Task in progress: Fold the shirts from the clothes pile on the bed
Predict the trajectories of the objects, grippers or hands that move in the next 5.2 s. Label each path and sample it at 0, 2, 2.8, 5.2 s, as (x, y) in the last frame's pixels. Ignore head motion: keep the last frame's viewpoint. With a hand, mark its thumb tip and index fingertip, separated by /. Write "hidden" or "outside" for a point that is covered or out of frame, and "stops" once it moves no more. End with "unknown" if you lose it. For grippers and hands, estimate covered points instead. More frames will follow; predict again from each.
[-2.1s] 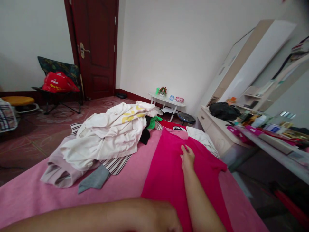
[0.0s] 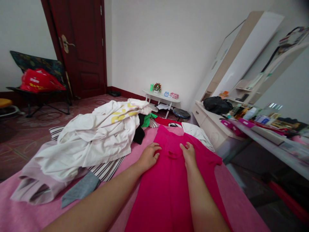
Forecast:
left hand: (158, 154)/(164, 150) (163, 159)/(168, 152) (163, 159)/(168, 154) (173, 137)/(169, 143)
right hand: (181, 143)/(185, 140) (184, 144)/(187, 148) (217, 157)/(219, 159) (168, 195)/(163, 191)

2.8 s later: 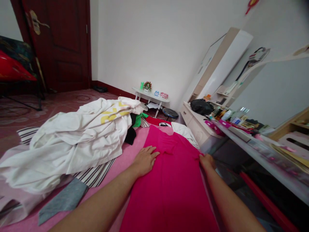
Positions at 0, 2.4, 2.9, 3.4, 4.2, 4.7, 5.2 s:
magenta buttoned shirt: (168, 175) (161, 176) (161, 173) (159, 175) stops
left hand: (155, 159)/(160, 153) (164, 137)/(160, 143) (179, 123)/(178, 125) (162, 133)/(158, 132) (169, 158)/(165, 155) (163, 132)/(161, 133) (153, 145)/(155, 146)
right hand: (202, 154)/(203, 155) (161, 193)/(155, 190) stops

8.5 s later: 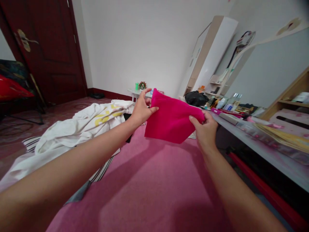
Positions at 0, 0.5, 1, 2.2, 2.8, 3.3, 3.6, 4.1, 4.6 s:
magenta buttoned shirt: (173, 119) (161, 151) stops
left hand: (157, 111)/(152, 94) (143, 163)/(151, 165) (156, 162)/(160, 159) (157, 162)/(162, 159) (156, 170)/(163, 159) (157, 164)/(162, 158) (159, 164)/(162, 161) (158, 159)/(160, 158) (153, 170)/(158, 172)
right hand: (190, 119)/(192, 114) (183, 168)/(178, 167) (173, 171)/(170, 156) (166, 163)/(163, 166) (165, 166)/(166, 172) (166, 169)/(164, 172) (167, 162)/(166, 165) (164, 164)/(162, 166) (172, 167)/(166, 167)

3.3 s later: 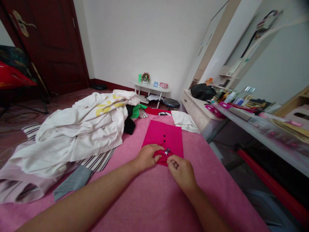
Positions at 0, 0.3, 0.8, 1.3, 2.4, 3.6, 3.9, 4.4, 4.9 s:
magenta buttoned shirt: (163, 142) (163, 142) (164, 142) (163, 142) (168, 144) (184, 123) (187, 119) stops
left hand: (160, 157)/(166, 151) (162, 158)/(166, 154) (161, 152)/(163, 151) (156, 163)/(161, 165) (176, 191)/(181, 173) (162, 152)/(162, 158) (162, 154)/(164, 158) stops
right hand: (170, 162)/(167, 165) (171, 155)/(170, 159) (167, 157)/(166, 159) (176, 161)/(169, 160) (169, 147)/(175, 138) unknown

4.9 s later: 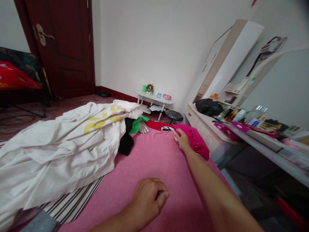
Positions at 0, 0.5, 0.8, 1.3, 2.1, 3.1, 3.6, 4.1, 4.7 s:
white shirt with yellow print: (70, 142) (70, 142) (70, 142) (70, 142) (87, 137) (162, 208) (150, 204) (159, 178) (156, 181)
left hand: (166, 193)/(167, 200) (166, 194)/(167, 200) (165, 194)/(166, 200) (163, 204)/(165, 205) (79, 130)/(70, 111) outside/(174, 227) outside/(170, 208) (133, 179)/(132, 167) (134, 183)/(135, 182)

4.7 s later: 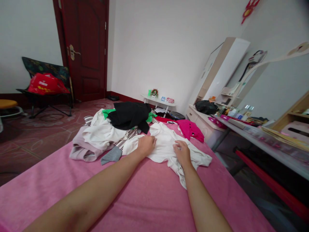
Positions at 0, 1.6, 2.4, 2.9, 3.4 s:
white shirt with yellow print: (167, 147) (166, 171) (161, 171) (161, 169) (162, 146)
left hand: (156, 140)/(155, 143) (152, 145)/(153, 141) (153, 145)/(155, 138) outside/(172, 210) (133, 126)/(131, 125)
right hand: (175, 145)/(174, 142) (200, 139)/(199, 138) unknown

